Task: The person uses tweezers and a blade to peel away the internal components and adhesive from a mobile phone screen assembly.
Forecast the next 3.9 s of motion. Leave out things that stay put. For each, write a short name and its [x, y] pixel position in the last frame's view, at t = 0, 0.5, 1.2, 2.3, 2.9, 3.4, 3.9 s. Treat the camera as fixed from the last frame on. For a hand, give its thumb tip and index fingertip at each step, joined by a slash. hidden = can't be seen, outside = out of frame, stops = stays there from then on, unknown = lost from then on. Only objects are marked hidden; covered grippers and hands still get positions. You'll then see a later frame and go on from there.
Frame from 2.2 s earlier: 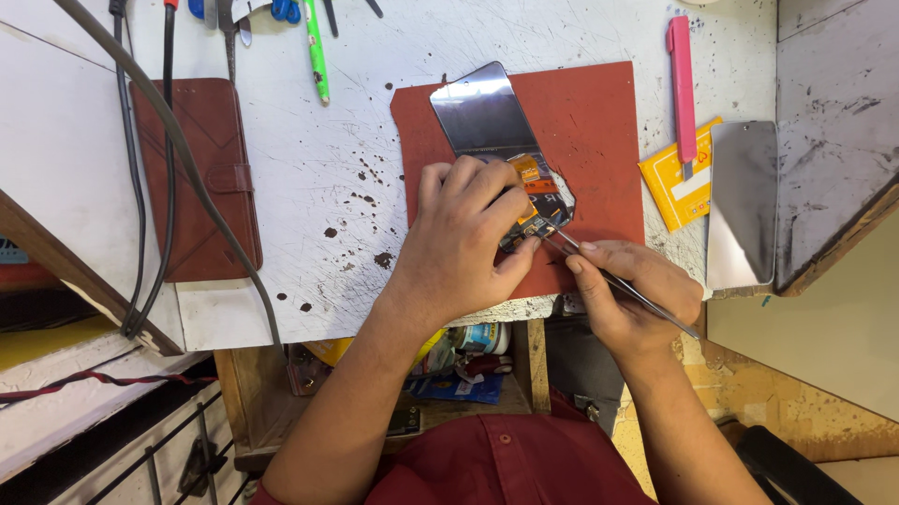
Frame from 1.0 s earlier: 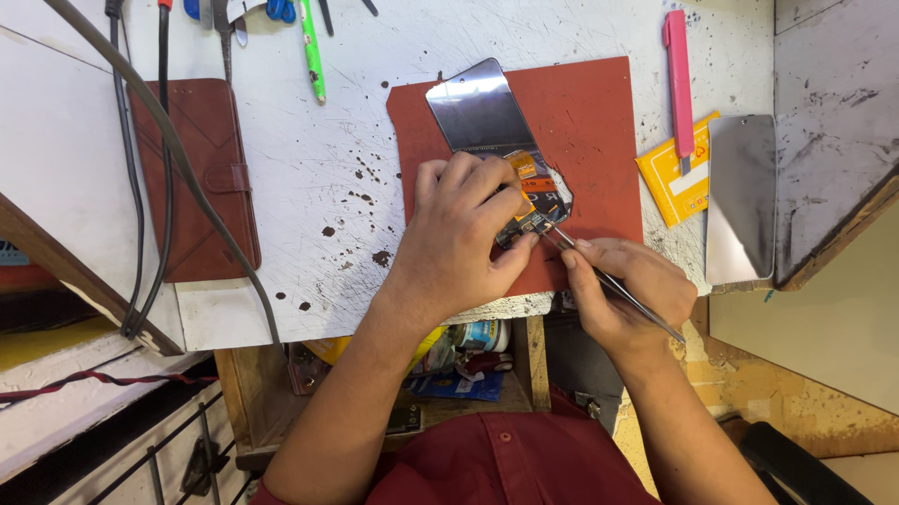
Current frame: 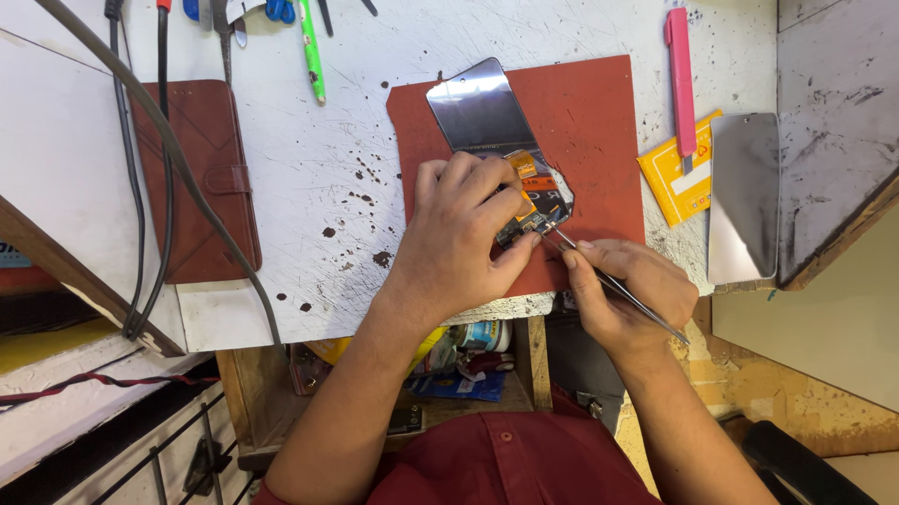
left hand: [534, 242]/[516, 213] [515, 219]/[516, 212] [516, 218]/[515, 217] [517, 237]/[516, 216] stops

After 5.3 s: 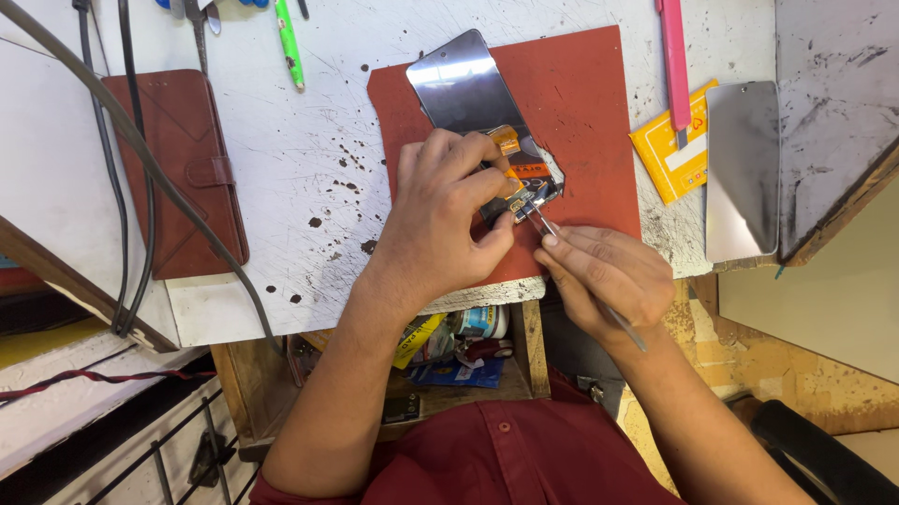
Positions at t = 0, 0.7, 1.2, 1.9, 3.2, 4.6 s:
right hand: [538, 244]/[553, 237] [552, 240]/[565, 234] [549, 240]/[579, 250] [544, 243]/[569, 252] stops

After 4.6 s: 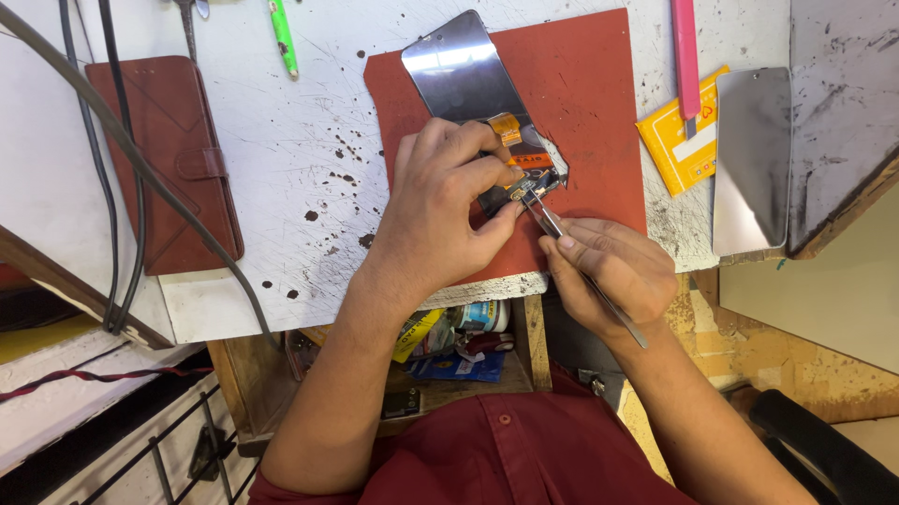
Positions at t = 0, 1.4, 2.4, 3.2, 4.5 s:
metal tweezers: [584, 271] [585, 268] [601, 268] [610, 258] [606, 248]
phone screen assembly with orange flex cable: [483, 115] [481, 113] [470, 122] [463, 132] [467, 126]
left hand: [516, 210]/[511, 187] [513, 207]/[508, 185] [507, 203]/[502, 203] [512, 215]/[508, 213] [501, 203]/[499, 198]
right hand: [544, 236]/[568, 244] [545, 235]/[569, 243] [560, 223]/[587, 230] [572, 227]/[591, 230] [562, 224]/[586, 221]

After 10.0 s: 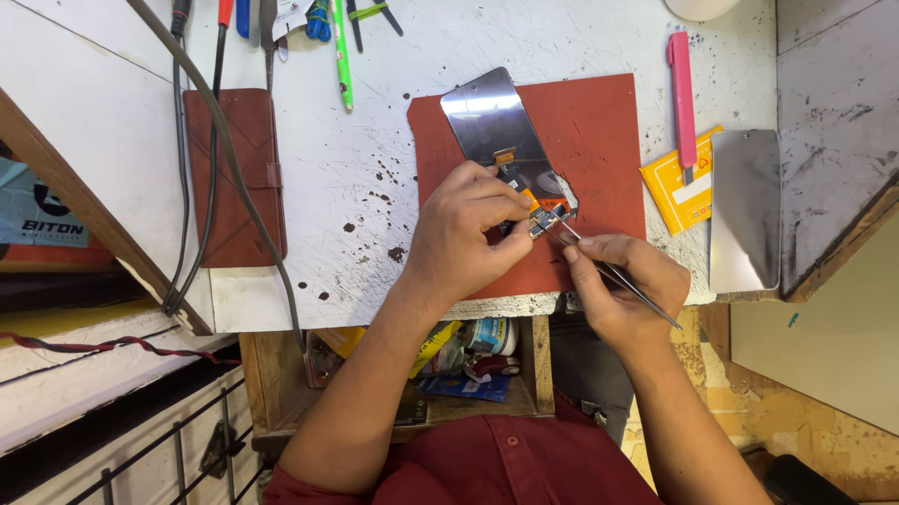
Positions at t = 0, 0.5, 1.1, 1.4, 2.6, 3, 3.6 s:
right hand: [574, 250]/[588, 246] [571, 253]/[585, 253] [567, 254]/[583, 255] [571, 249]/[586, 250] [590, 244]/[597, 238] stops

